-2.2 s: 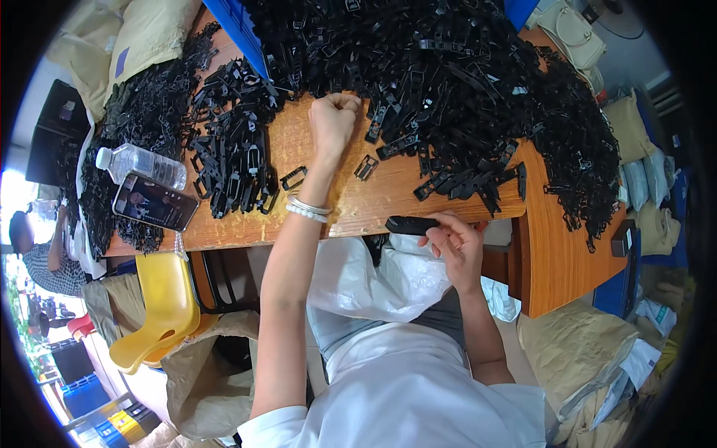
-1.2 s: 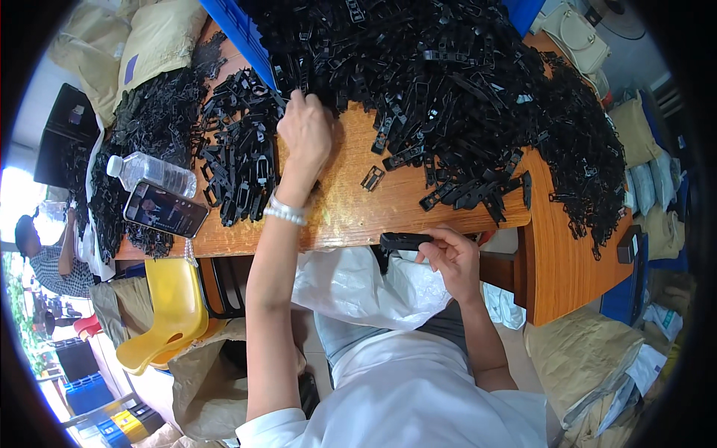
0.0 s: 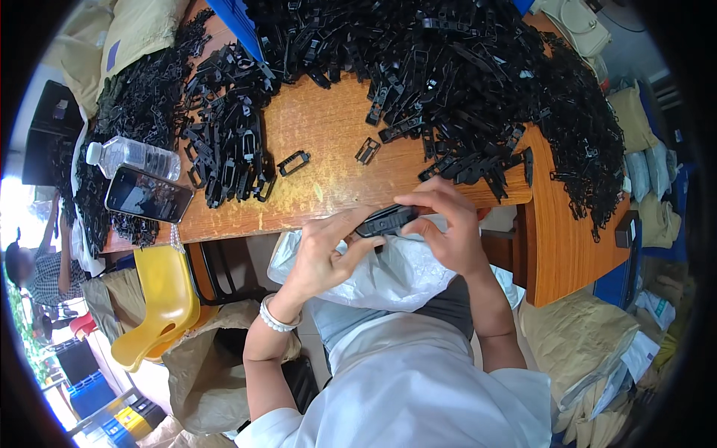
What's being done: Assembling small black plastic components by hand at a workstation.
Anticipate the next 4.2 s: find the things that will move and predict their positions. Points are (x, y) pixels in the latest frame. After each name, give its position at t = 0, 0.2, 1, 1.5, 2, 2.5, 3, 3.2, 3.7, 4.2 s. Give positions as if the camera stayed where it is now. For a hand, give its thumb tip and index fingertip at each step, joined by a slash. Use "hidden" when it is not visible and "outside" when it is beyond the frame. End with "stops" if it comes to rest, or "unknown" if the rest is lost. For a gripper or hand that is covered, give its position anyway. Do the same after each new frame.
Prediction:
black plastic clip assembly: (387, 223) (379, 252) hidden hidden hidden hidden hidden hidden hidden hidden
black plastic clip frame: (294, 164) (294, 164) (352, 182) (409, 187) (423, 186) (410, 183) (414, 199) (443, 191) (425, 198) (415, 208)
small black spring insert: (367, 150) (367, 150) (362, 181) hidden hidden hidden hidden hidden hidden hidden
black plastic clip lever: (400, 130) (400, 130) (400, 130) (400, 130) (398, 161) (405, 176) (411, 194) hidden hidden hidden
black plastic clip lever: hidden hidden hidden hidden hidden hidden hidden hidden (397, 130) (387, 186)
left hand: (377, 243)/(376, 210) (353, 240)/(355, 215) (358, 198)/(356, 168) (383, 163)/(385, 159) (380, 159)/(380, 161) (387, 168)/(392, 196) (429, 200)/(418, 208) (433, 142)/(422, 147) (399, 125)/(391, 136) (374, 203)/(381, 173)
right hand: (402, 230)/(401, 197) (398, 245)/(388, 224) (372, 193)/(373, 186) (414, 199)/(413, 182) (438, 189)/(439, 175) (423, 194)/(425, 191) (426, 214)/(427, 192) (450, 204)/(451, 185) (435, 208)/(436, 192) (428, 216)/(428, 195)

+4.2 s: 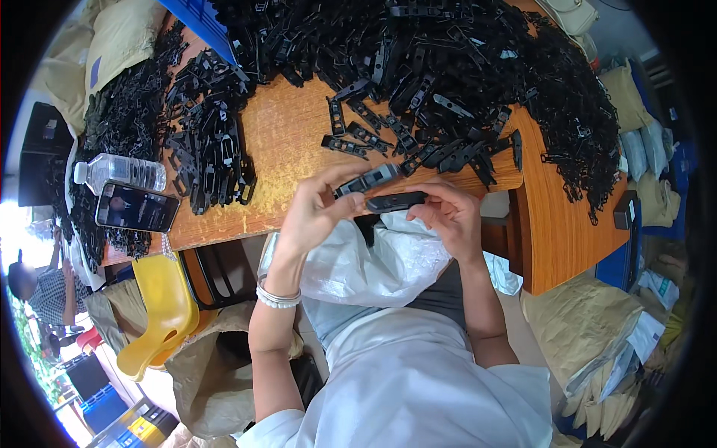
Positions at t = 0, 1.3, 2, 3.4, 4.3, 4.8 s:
black plastic clip frame: (395, 202) (358, 242) (392, 237) hidden hidden hidden
black plastic clip lever: (367, 180) (359, 233) hidden hidden hidden hidden
black plastic clip frame: (245, 190) (245, 190) (257, 159) (328, 190) (399, 221) (427, 195)
left hand: (355, 198)/(361, 167) (365, 254)/(356, 221) (262, 157)/(249, 150) (324, 191)/(321, 169) (384, 209)/(399, 198) (343, 139)/(343, 134)
right hand: (413, 208)/(411, 186) (378, 249)/(364, 214) (390, 244)/(390, 225) (540, 178)/(541, 171) (405, 245)/(405, 220) (443, 206)/(439, 196)

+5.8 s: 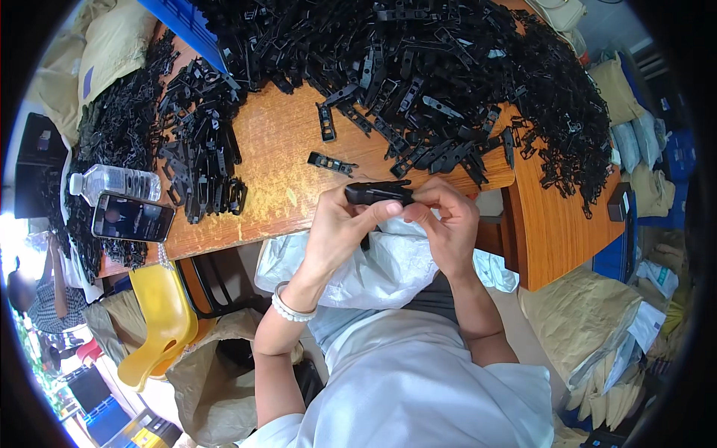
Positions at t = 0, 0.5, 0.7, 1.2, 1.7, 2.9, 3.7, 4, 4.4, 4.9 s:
black plastic clip frame: (379, 196) (415, 188) (420, 196) (407, 198) (388, 214) hidden hidden hidden hidden hidden
black plastic clip lever: hidden hidden hidden (344, 104) (390, 194) hidden hidden hidden hidden hidden
black plastic clip frame: hidden hidden hidden hidden (237, 198) hidden (236, 190) (278, 181) (383, 227) (387, 229)
small black spring insert: hidden hidden hidden hidden hidden hidden hidden (532, 176) (401, 220) (393, 227)
left hand: (387, 192)/(385, 211) (406, 166)/(404, 172) (407, 124)/(407, 117) (348, 104)/(341, 106) (371, 202)/(381, 188) (240, 190)/(235, 192) (220, 189)/(214, 183) (270, 195)/(260, 181) (374, 242)/(364, 200) (382, 247)/(369, 201)
right hand: (405, 206)/(410, 198) (434, 198)/(428, 185) (439, 202)/(435, 191) (428, 203)/(426, 188) (406, 222)/(406, 201) (400, 245)/(392, 233) (526, 154)/(529, 158) (536, 181)/(538, 181) (426, 235)/(417, 227) (412, 241)/(403, 230)

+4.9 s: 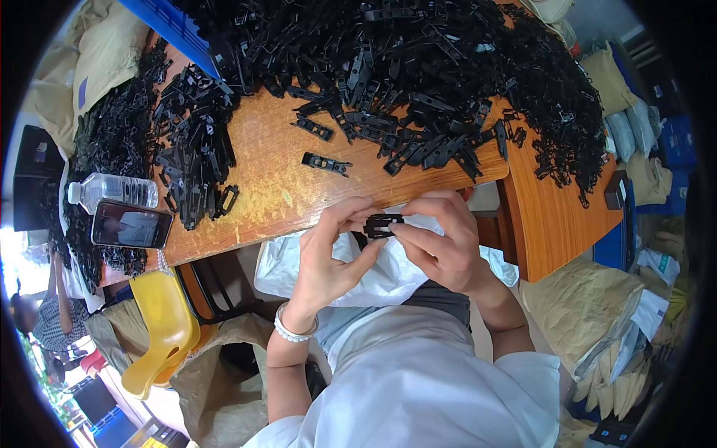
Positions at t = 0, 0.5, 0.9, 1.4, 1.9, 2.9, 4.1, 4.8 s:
black plastic clip frame: (382, 225) (383, 228) (399, 201) (376, 203) (388, 209) (406, 199) (370, 233) hidden
black plastic clip lever: (326, 164) (326, 164) (335, 168) (374, 194) (386, 202) hidden hidden hidden
left hand: (379, 244)/(364, 198) (365, 233)/(359, 209) (317, 177)/(313, 171) (357, 199)/(363, 216) (400, 200)/(393, 206) (379, 113)/(374, 112) (372, 241)/(365, 207) (242, 201)/(240, 195)
right hand: (409, 237)/(398, 226) (404, 243)/(401, 229) (415, 211)/(411, 205) (394, 213)/(400, 207) (409, 218)/(408, 197) (420, 209)/(422, 196) (393, 214)/(395, 186) (413, 225)/(404, 217)

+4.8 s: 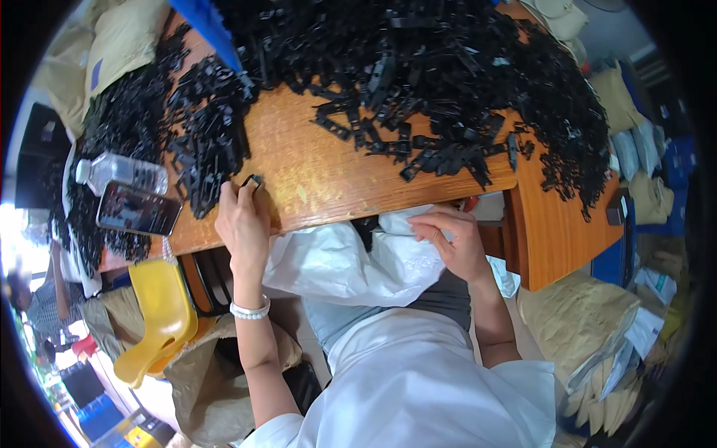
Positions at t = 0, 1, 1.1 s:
black plastic clip frame: (251, 185) (356, 196) (356, 196)
left hand: (252, 194)/(251, 189) (355, 210)/(349, 185) (355, 211)/(349, 185)
right hand: (421, 228)/(414, 220) (532, 154)/(530, 137) (533, 154)/(532, 139)

